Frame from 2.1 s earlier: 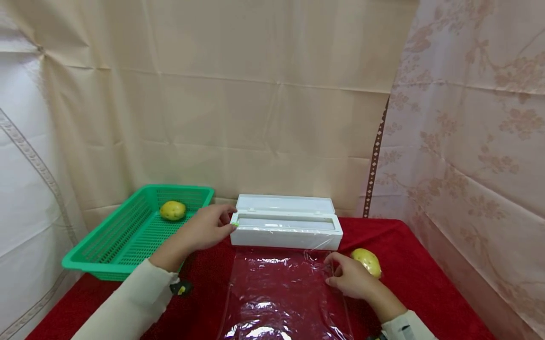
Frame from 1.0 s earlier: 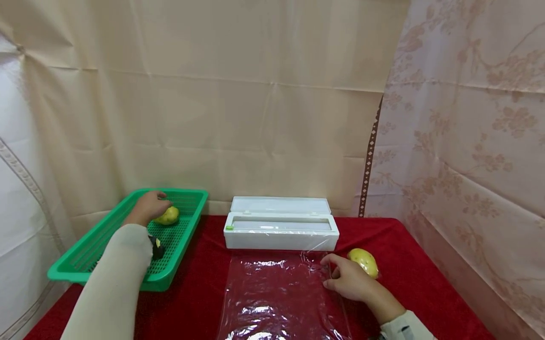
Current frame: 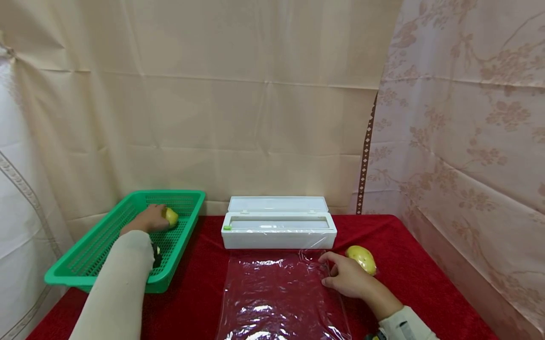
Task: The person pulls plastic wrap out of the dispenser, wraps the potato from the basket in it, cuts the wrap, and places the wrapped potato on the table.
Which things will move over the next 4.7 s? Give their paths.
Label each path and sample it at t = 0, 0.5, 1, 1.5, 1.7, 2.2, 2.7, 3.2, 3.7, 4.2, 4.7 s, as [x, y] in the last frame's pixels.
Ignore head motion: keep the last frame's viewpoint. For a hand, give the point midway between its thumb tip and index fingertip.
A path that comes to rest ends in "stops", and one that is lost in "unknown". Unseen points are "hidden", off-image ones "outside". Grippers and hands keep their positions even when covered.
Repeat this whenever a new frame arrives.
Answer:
yellow potato: [168, 218] [165, 223] [162, 226] [163, 222] [165, 212] [173, 194] [189, 197] [211, 216] [229, 226] [244, 238] [259, 253]
left hand: [167, 215] [169, 219] [165, 224] [166, 219] [167, 211] [177, 191] [192, 195] [209, 218] [229, 230] [244, 242] [259, 257]
right hand: [321, 273] [321, 274] [321, 274] [321, 274] [321, 274] [321, 274] [322, 272] [325, 270] [329, 271] [328, 265] [329, 272]

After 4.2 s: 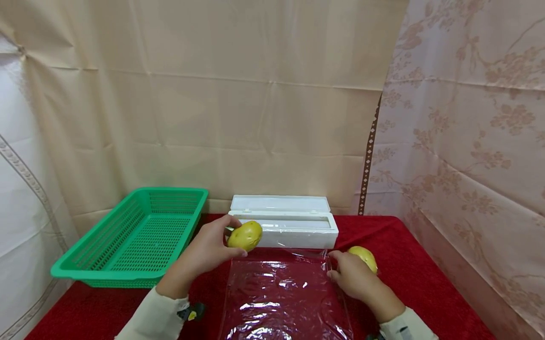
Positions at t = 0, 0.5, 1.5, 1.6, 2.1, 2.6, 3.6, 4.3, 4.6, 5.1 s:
yellow potato: [245, 237] [260, 252] [272, 268] [275, 271] [286, 291] [290, 301] stops
left hand: [246, 240] [260, 256] [272, 271] [274, 274] [285, 294] [288, 303] [289, 306] [289, 305] [283, 299] [250, 323]
right hand: [329, 265] [330, 271] [331, 270] [331, 270] [331, 269] [331, 270] [331, 271] [331, 270] [331, 272] [336, 305]

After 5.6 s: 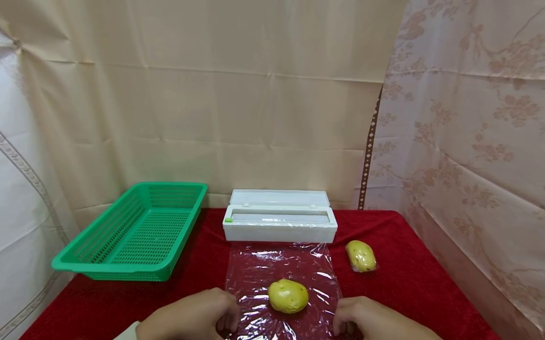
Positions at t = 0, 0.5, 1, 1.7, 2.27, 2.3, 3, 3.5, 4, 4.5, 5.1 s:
clear plastic wrap sheet: [283, 292] [283, 291] [283, 287] [283, 280] [282, 278] [282, 278] [282, 278] [282, 278] [282, 278] [282, 273] [282, 273]
left hand: [238, 339] outside [231, 323] [232, 299] [234, 294] [234, 295] [238, 296] [240, 298] [239, 296] [281, 303] [280, 299]
right hand: outside outside [339, 329] [338, 305] [333, 298] [333, 298] [326, 297] [325, 299] [330, 293] [297, 307] [295, 300]

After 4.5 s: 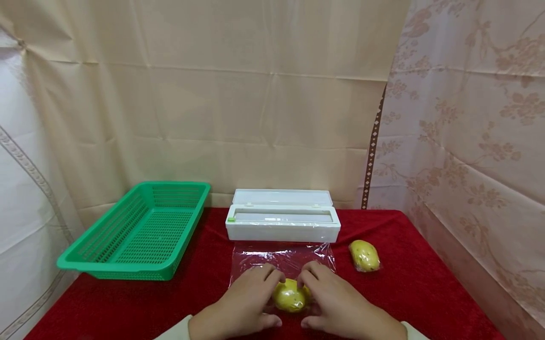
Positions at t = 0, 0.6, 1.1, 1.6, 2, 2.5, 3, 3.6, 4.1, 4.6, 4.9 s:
yellow potato: [291, 296] [290, 296] [291, 297] [289, 289] [289, 285] [288, 281] [290, 281] [288, 273] [287, 270] [287, 265] [287, 264]
clear plastic wrap sheet: [285, 273] [285, 272] [285, 273] [283, 277] [284, 274] [284, 272] [284, 272] [282, 266] [282, 263] [282, 257] [283, 256]
left hand: [284, 302] [283, 299] [282, 296] [280, 287] [279, 277] [279, 273] [279, 278] [278, 273] [275, 269] [276, 264] [281, 264]
right hand: [301, 307] [299, 300] [300, 297] [298, 285] [296, 276] [299, 273] [300, 273] [297, 274] [296, 268] stops

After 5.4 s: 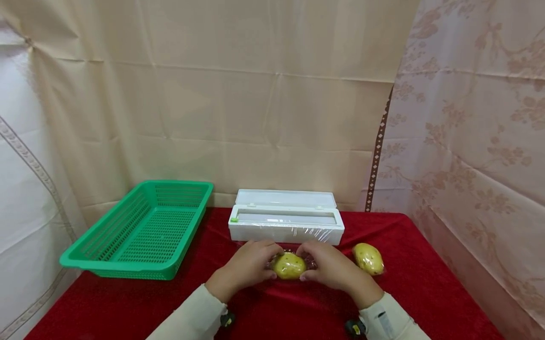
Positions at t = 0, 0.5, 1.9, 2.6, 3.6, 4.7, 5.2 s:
clear plastic wrap sheet: [289, 259] [266, 263] stops
small green slide cutter: [234, 220] [234, 220] [234, 220] [234, 220] [238, 221] [250, 222] [257, 223]
left hand: [281, 266] [263, 264] [241, 219] [238, 222] stops
right hand: [299, 268] [309, 266] [275, 226] [234, 219] [238, 221] [250, 221] [257, 222]

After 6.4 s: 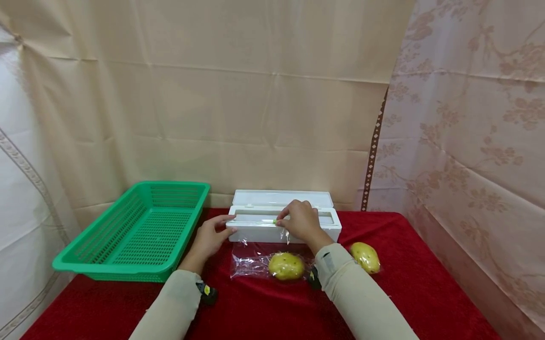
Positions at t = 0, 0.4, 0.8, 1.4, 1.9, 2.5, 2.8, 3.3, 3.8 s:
small green slide cutter: [277, 222] [282, 222] [283, 222] [292, 222] [305, 223] [313, 223] [316, 223] [324, 223] [329, 224]
right hand: [277, 223] [282, 222] [284, 223] [294, 223] [306, 223] [315, 223] [318, 223] [325, 223] [331, 224]

